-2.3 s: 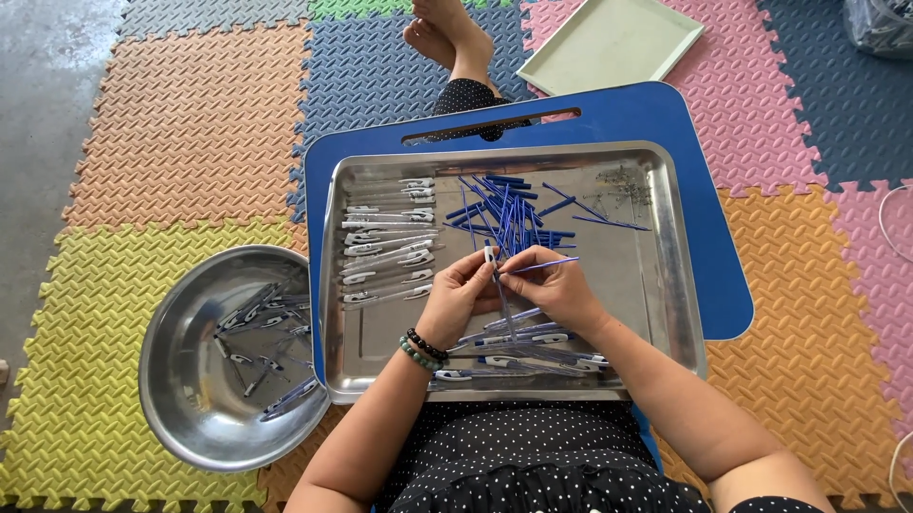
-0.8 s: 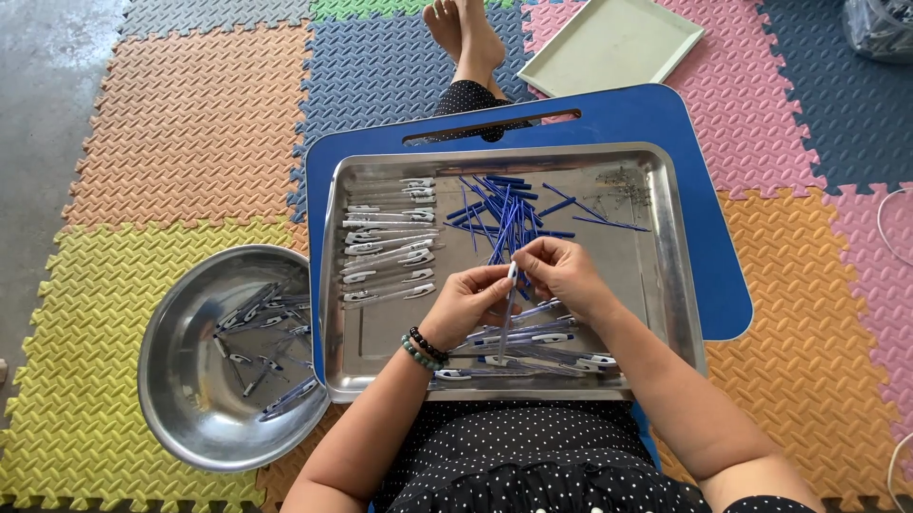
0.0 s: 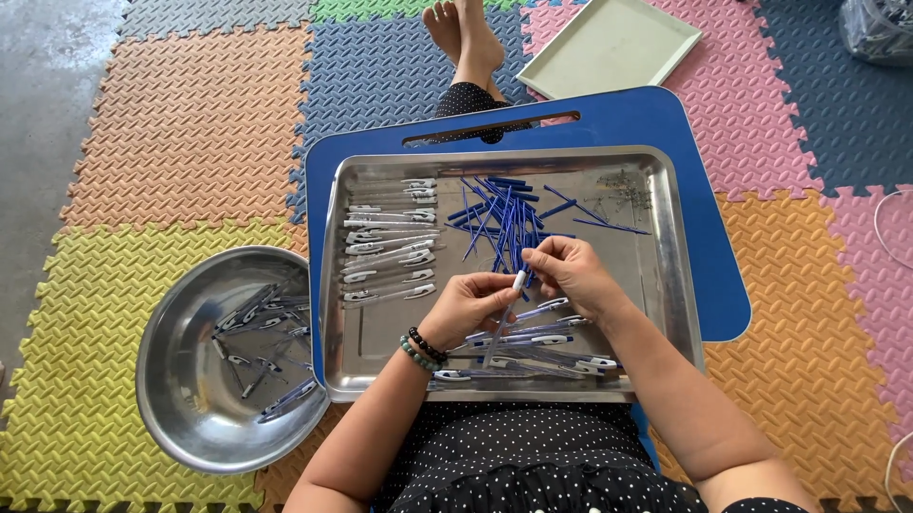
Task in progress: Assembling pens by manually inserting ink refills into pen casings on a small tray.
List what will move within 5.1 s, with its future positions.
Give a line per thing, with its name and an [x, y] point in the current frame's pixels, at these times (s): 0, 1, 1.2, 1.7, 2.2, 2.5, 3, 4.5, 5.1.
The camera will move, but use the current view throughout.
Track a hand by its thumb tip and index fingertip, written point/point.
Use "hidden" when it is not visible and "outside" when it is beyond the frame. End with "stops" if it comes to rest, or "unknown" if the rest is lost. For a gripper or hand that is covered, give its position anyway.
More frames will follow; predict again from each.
clear pen casing with white clip: [505, 313] [496, 322] [494, 326] [498, 328] [497, 325] [490, 315] [470, 292] [386, 220] [386, 220]
thin blue ink refill: hidden hidden hidden hidden [534, 248] [552, 252] [525, 292] [613, 201] [540, 256]
ink refill with blue plunger: [525, 274] [551, 243] [559, 237] [541, 245] hidden hidden hidden hidden hidden
left hand: [512, 294]/[516, 280] [505, 290]/[514, 270] [504, 293]/[516, 275] [506, 295]/[519, 279] [501, 291]/[516, 274] [493, 274]/[499, 262] [487, 271]/[490, 275] [495, 319]/[494, 312] [519, 314]/[522, 303]
right hand: [525, 251]/[534, 264] [589, 203]/[576, 201] [603, 198]/[592, 195] [564, 210]/[557, 211] [532, 234]/[523, 235] [556, 220]/[546, 243] [512, 262]/[498, 274] [622, 186]/[600, 207] [534, 271]/[530, 267]

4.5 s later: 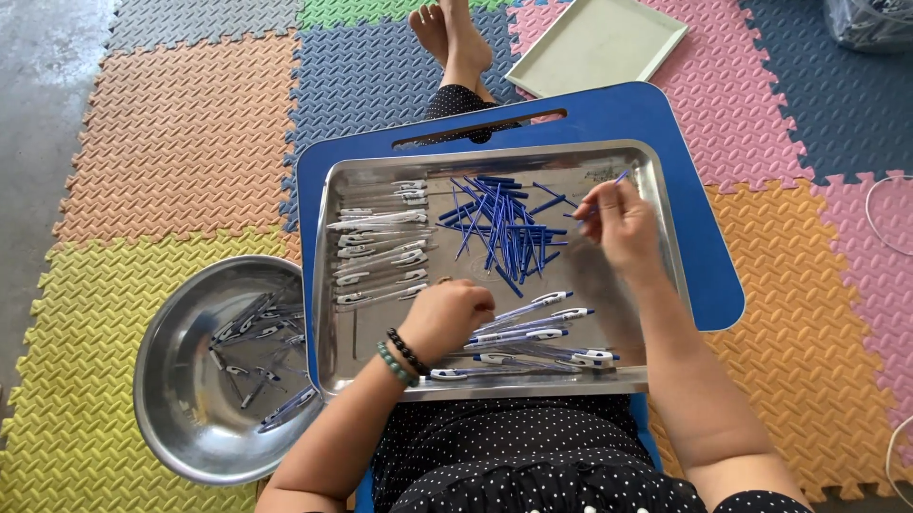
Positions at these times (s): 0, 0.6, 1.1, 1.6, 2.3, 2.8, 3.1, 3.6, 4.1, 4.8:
clear pen casing with white clip: [522, 311] [516, 307] [489, 288] [491, 289] [493, 290] [492, 291] [505, 305] [506, 313] [477, 293] [467, 267]
thin blue ink refill: [601, 195] [531, 253] [538, 250] [529, 269] [526, 280] [535, 266] [540, 258] [548, 246] hidden hidden
ink refill with blue plunger: hidden hidden hidden hidden hidden hidden [514, 266] [540, 241] hidden hidden
left hand: [489, 318]/[488, 311] [512, 311]/[515, 300] [499, 282]/[490, 251] [499, 282]/[485, 256] [500, 281]/[487, 259] [503, 288]/[492, 259] [514, 314]/[510, 280] [513, 319]/[515, 285] [478, 272]/[487, 272] [461, 268]/[478, 262]
right hand: [609, 180]/[589, 201] [525, 268]/[521, 265] [508, 262]/[515, 253] [494, 279]/[505, 272] [491, 277]/[502, 276] [514, 245]/[528, 210] [514, 243]/[518, 256] [561, 207]/[553, 213] [514, 249]/[492, 257] [501, 282]/[490, 279]

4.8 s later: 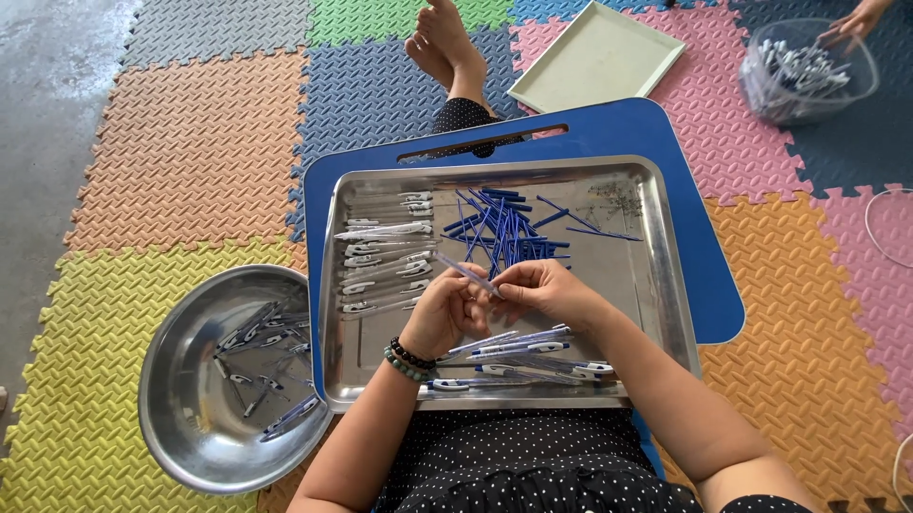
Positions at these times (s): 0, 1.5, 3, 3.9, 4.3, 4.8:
clear pen casing with white clip: [468, 274] [377, 223] hidden hidden hidden hidden
clear pen casing with white clip: [478, 345] [478, 345] [471, 321] [494, 295] stops
thin blue ink refill: hidden hidden [586, 206] [533, 263] [534, 264] [519, 289]
left hand: [462, 275]/[478, 269] [378, 236]/[366, 211] [442, 334]/[443, 320] [492, 293]/[483, 248] stops
right hand: [502, 289]/[491, 287] [571, 224]/[569, 217] [564, 222]/[556, 219] [498, 277]/[503, 269] [500, 278]/[505, 269] [494, 287]/[492, 279]

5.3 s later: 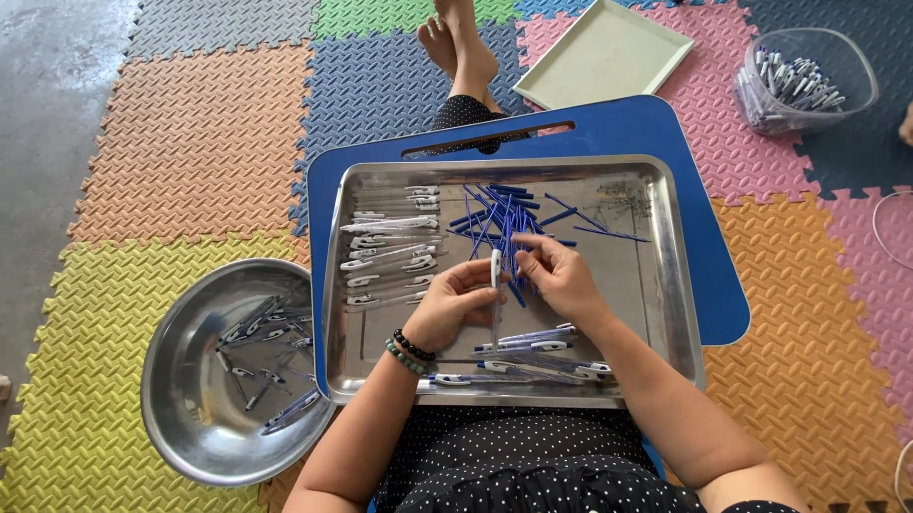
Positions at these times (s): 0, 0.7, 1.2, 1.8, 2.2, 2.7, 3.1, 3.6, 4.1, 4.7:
clear pen casing with white clip: [495, 298] [501, 327] [498, 320] [487, 306] [470, 293] [407, 236] hidden hidden hidden hidden
clear pen casing with white clip: hidden hidden hidden hidden [522, 347] [522, 347] [522, 347] [526, 348] [504, 281] [492, 294]
thin blue ink refill: hidden hidden hidden [528, 252] [515, 280] [639, 196] [647, 189] [615, 201] [599, 215] [536, 259]
ink refill with blue plunger: hidden [552, 245] [517, 267] hidden hidden hidden hidden hidden hidden hidden
left hand: [496, 292]/[495, 258] [502, 325]/[515, 294] [498, 314]/[507, 265] [489, 288]/[497, 281] [477, 278]/[486, 278] [416, 247]/[402, 219] [417, 252]/[422, 231] [548, 355]/[548, 332] [505, 288]/[511, 270] [495, 285]/[491, 253]
right hand: [520, 253]/[514, 241] [596, 206]/[578, 208] [532, 244]/[523, 252] [529, 249]/[525, 256] [518, 260]/[518, 262] [632, 194]/[637, 198] [634, 192]/[640, 192] [606, 202]/[607, 204] [569, 223]/[579, 215] [501, 277]/[506, 269]

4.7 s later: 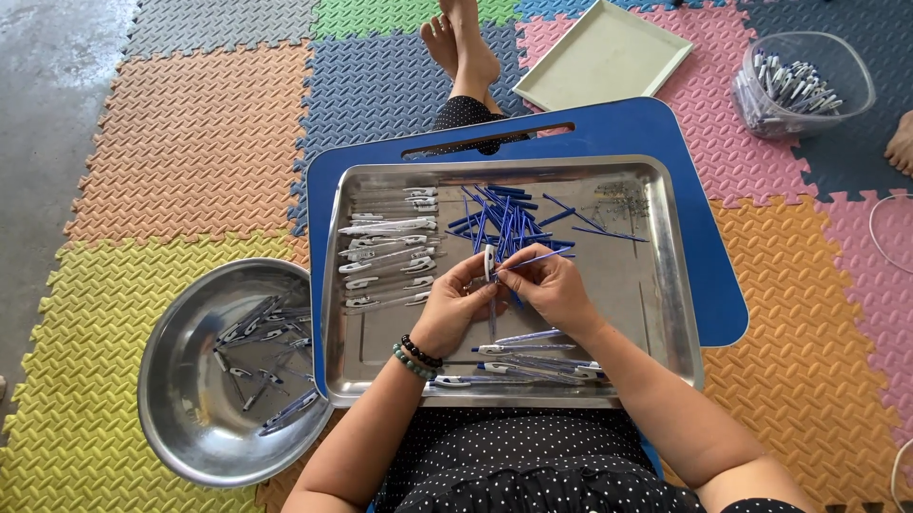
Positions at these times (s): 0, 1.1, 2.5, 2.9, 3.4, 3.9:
clear pen casing with white clip: [491, 294] [491, 292] [496, 318] [497, 321] [500, 318] [501, 314]
thin blue ink refill: [535, 259] [524, 253] hidden hidden [526, 240] [529, 238]
left hand: [494, 285]/[490, 253] [494, 281]/[488, 252] [499, 316]/[502, 266] stops
right hand: [500, 277]/[505, 269] [514, 269]/[527, 225] [532, 244]/[530, 241] [508, 273]/[500, 266] [516, 258]/[513, 259] [516, 263]/[512, 265]

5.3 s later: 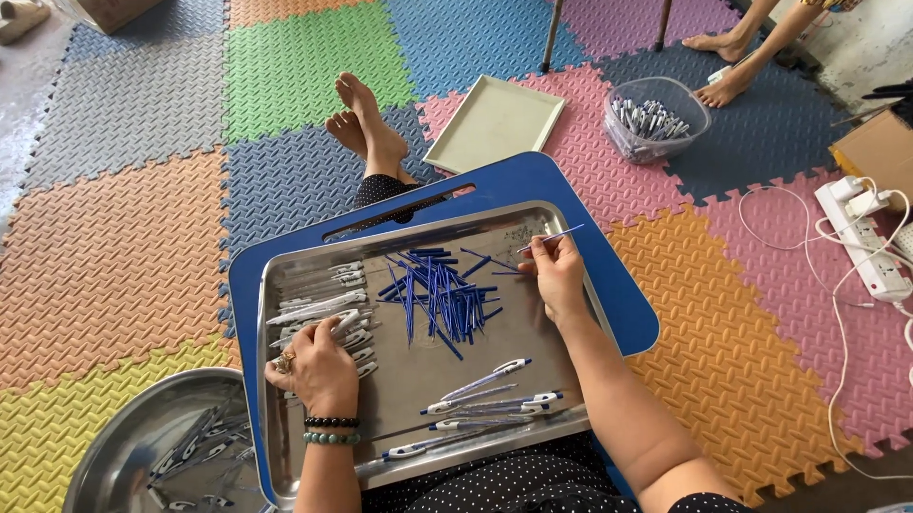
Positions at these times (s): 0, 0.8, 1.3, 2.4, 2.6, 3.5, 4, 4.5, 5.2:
clear pen casing with white clip: [486, 379] [486, 379] [480, 360] [431, 340] [433, 343] [439, 345] stops
thin blue ink refill: [551, 237] [561, 231] [531, 238] [477, 280] [476, 281] [473, 284] [468, 293] [474, 300] [474, 313]
left hand: [332, 346]/[338, 321] [475, 383]/[476, 369] [466, 369]/[475, 351] [430, 345]/[428, 321] [433, 345]/[430, 319] [440, 347]/[439, 325] [443, 347]/[443, 325] [445, 345]/[436, 317] [445, 347]/[432, 323]
right hand: [535, 241]/[533, 242] [547, 236]/[545, 233] [519, 247]/[517, 248] [461, 304]/[461, 296] [459, 307]/[459, 300] [451, 318]/[453, 309] [447, 323]/[451, 315] [448, 323]/[452, 315] [443, 328]/[444, 323]

